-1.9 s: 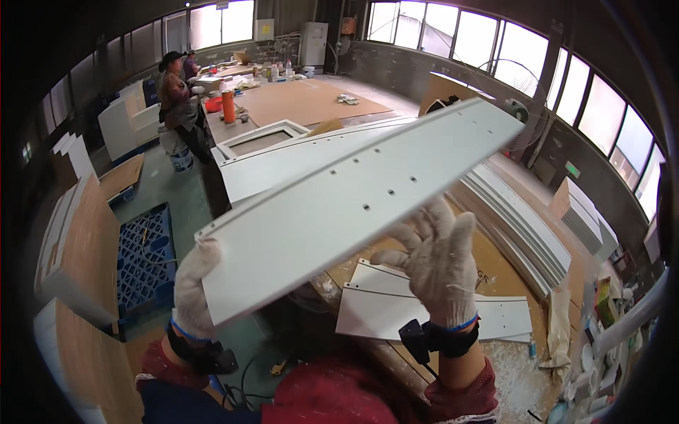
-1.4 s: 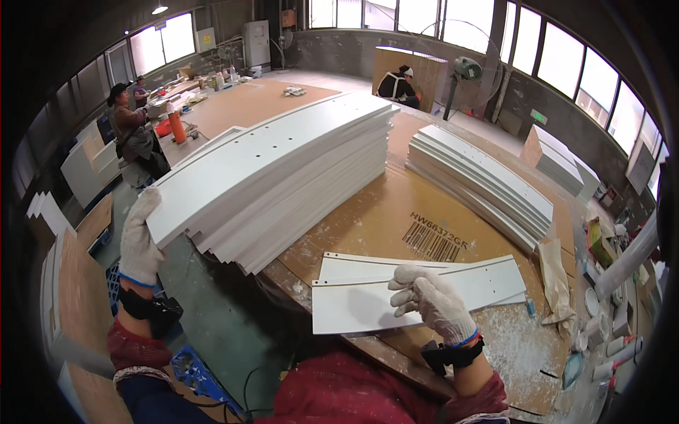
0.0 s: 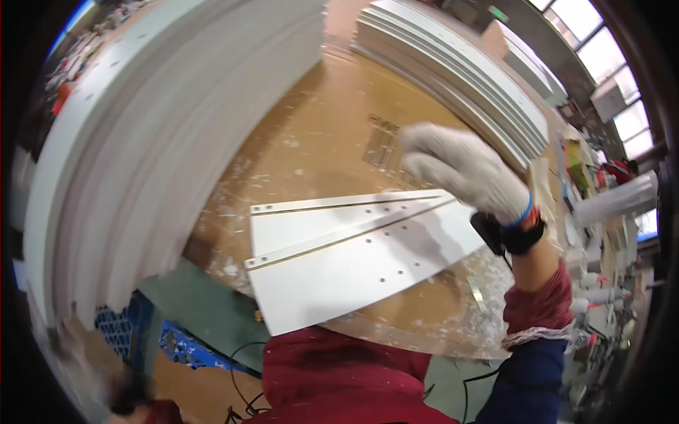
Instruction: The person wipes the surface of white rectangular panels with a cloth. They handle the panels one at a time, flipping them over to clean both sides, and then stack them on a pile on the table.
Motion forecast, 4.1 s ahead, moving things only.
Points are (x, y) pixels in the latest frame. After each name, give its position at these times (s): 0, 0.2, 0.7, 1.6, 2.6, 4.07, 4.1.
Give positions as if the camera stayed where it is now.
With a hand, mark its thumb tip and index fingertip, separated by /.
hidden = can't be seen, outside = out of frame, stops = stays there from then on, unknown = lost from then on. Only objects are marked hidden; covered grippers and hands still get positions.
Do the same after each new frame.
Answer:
white drilled panel: (382, 260) (382, 260) (407, 250) (405, 262) (374, 284) (409, 272) (408, 272)
left hand: (58, 331)/(56, 309) (154, 354)/(170, 350) (285, 308)/(287, 307) (298, 340)/(306, 330) (263, 337)/(264, 331) (327, 341)/(346, 319) (329, 339)/(347, 317)
right hand: (408, 154)/(408, 141) (506, 237)/(509, 234) (456, 316)/(469, 299) (364, 303)/(364, 293) (445, 220)/(442, 212) (426, 219)/(432, 220) (416, 223)/(422, 223)

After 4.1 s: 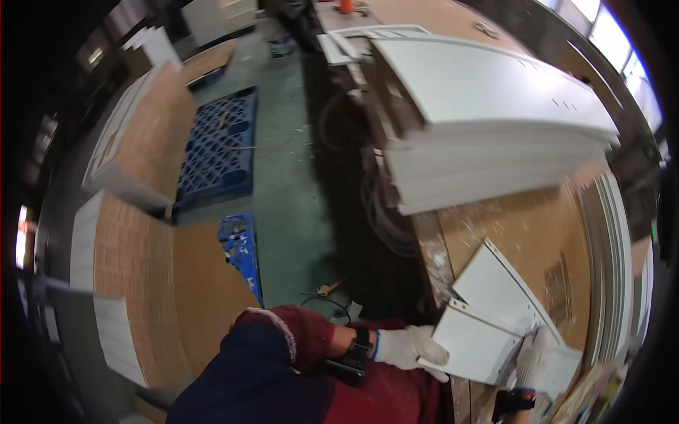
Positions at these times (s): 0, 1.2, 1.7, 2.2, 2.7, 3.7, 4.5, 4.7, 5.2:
white drilled panel: (507, 354) (505, 352) (506, 352) (508, 353) (507, 352) (504, 359) (496, 358) (507, 357) (490, 336)
thin metal scraper blade: hidden (509, 338) (457, 333) hidden hidden (530, 327) (532, 356) (539, 400) (556, 370)
left hand: (446, 358)/(460, 353) (442, 298)/(472, 322) (430, 348)/(451, 334) (440, 349)/(458, 324) (447, 331)/(457, 325) (438, 379)/(456, 378) (435, 383)/(456, 378) (419, 369)/(451, 354) (387, 315)/(397, 305)
right hand: (530, 329)/(531, 332) (499, 346)/(501, 346) (445, 348)/(449, 343) (432, 360)/(434, 353) (425, 396)/(423, 389) (525, 332)/(527, 336) (529, 355)/(528, 352) (539, 393)/(536, 392) (449, 364)/(447, 348)

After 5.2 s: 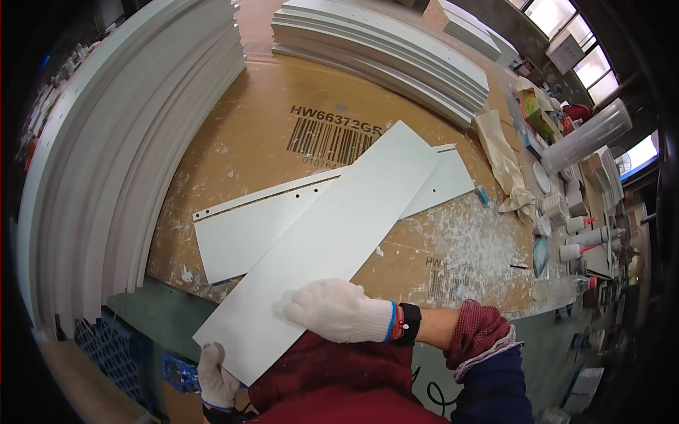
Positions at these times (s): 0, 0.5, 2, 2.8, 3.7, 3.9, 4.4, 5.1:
white drilled panel: (324, 246) (326, 246) (332, 232) (302, 247) (293, 252) (311, 246) (328, 234) (313, 232)
thin metal scraper blade: (426, 198) (418, 160) hidden (284, 303) (263, 309) (311, 192) (348, 199) (397, 209)
left hand: (219, 346)/(226, 325) (229, 359)/(231, 346) (199, 313)/(234, 292) (267, 329)/(245, 300) (204, 315)/(239, 289) (249, 323)/(264, 304) (253, 326)/(259, 307) (215, 353)/(211, 326)
right hand: (309, 317)/(291, 308) (423, 165)/(426, 162) (276, 311)/(259, 300) (300, 325)/(289, 321) (284, 320)/(276, 308) (314, 211)/(317, 208) (234, 336)/(230, 329) (401, 219)/(403, 216)

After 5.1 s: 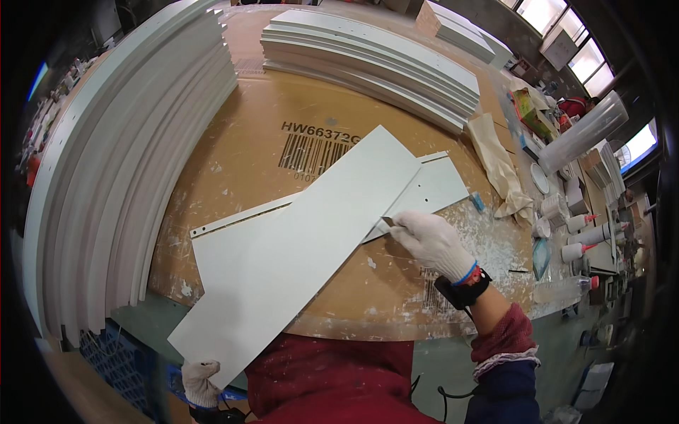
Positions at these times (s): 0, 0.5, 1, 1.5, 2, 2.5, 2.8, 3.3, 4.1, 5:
white drilled panel: (310, 246) (315, 260) (330, 294) (313, 261) (343, 251) (340, 249) (342, 247) (335, 253) (343, 246) (340, 255)
thin metal scraper blade: (390, 222) (435, 151) (425, 186) (414, 224) hidden hidden hidden hidden hidden hidden
small blue sanding block: (477, 201) (477, 201) (477, 201) (477, 201) (397, 242) (231, 306) (218, 318) (212, 317) (212, 314) (357, 237)
left hand: (215, 363)/(212, 337) (207, 384)/(203, 368) (229, 373)/(219, 362) (200, 333)/(220, 312) (278, 333)/(285, 297) (282, 328)/(284, 297) (293, 323)/(293, 299) (285, 322)/(286, 302) (293, 321)/(293, 299) (285, 328)/(288, 301)
right hand: (394, 231)/(397, 228) (430, 154)/(433, 155) (448, 227)/(428, 225) (426, 212)/(421, 221) (486, 195)/(488, 187) (252, 302)/(224, 279) (232, 315)/(206, 302) (229, 312)/(201, 300) (230, 314)/(206, 300) (364, 226)/(358, 209)

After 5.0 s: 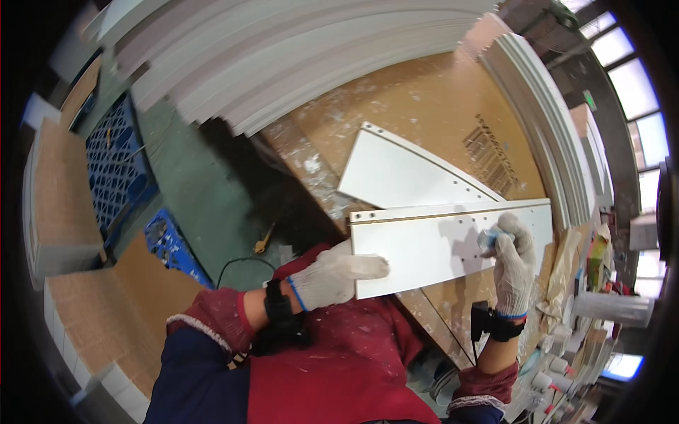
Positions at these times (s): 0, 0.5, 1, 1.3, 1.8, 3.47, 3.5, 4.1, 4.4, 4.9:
white drilled panel: (462, 242) (451, 231) (426, 235) (414, 225) (441, 247) outside stops
white drilled panel: (433, 185) (433, 185) (433, 185) (433, 185) (433, 185) (433, 185) (433, 185) (446, 202) (438, 203) (444, 208)
thin metal scraper blade: hidden hidden hidden (513, 304) (513, 304) (513, 304) (513, 304) (510, 286) (511, 291) (503, 292)
small blue sanding block: (489, 240) (512, 297) (537, 303) stops
left hand: (379, 268)/(392, 246) (358, 264)/(367, 249) (311, 268)/(315, 234) (242, 232)/(259, 216) (221, 251)/(231, 232) (263, 212)/(264, 219) (274, 208)/(276, 214) (347, 206)/(365, 144) (339, 204)/(361, 141) (351, 174)/(349, 121)
right hand: (499, 236)/(501, 220) (519, 300)/(534, 295) (503, 263)/(501, 249) (520, 286)/(521, 271) (547, 278)/(543, 261) (517, 308)/(513, 314) (514, 313)/(511, 318) (504, 304)/(516, 294) (515, 302)/(533, 294) (503, 298)/(502, 303)

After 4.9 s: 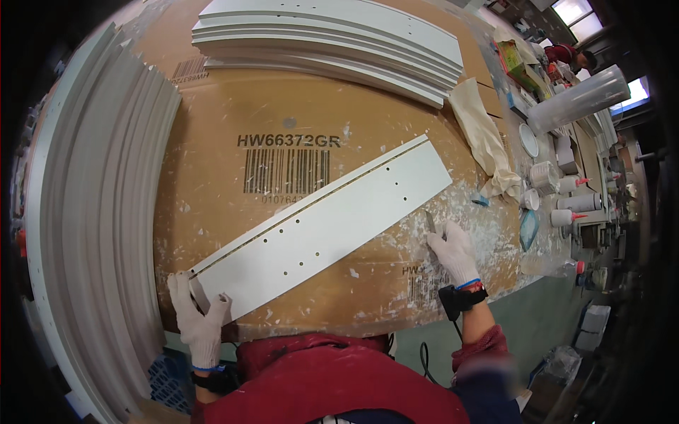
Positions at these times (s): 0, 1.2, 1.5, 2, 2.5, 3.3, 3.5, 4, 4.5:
white drilled panel: (295, 244) (305, 235) (302, 234) (300, 235) (300, 236) (299, 237) (299, 238) (315, 244) (309, 247)
thin metal scraper blade: (432, 226) (378, 197) (430, 171) (435, 159) (449, 167) (320, 201) (395, 139) (415, 130) (373, 171)
left hand: (219, 301)/(182, 274) (210, 307)/(183, 279) (209, 307)/(182, 278) (214, 307)/(183, 278) (214, 306)/(184, 277) (212, 303)/(182, 277) (213, 306)/(182, 280) (234, 321)/(200, 292) (227, 323)/(209, 304)
right hand: (434, 235)/(439, 236) (395, 211)/(392, 204) (435, 190)/(434, 184) (437, 177)/(440, 169) (450, 174)/(452, 167) (339, 209)/(334, 202) (405, 153)/(405, 147) (419, 141)/(422, 138) (275, 254)/(271, 250)

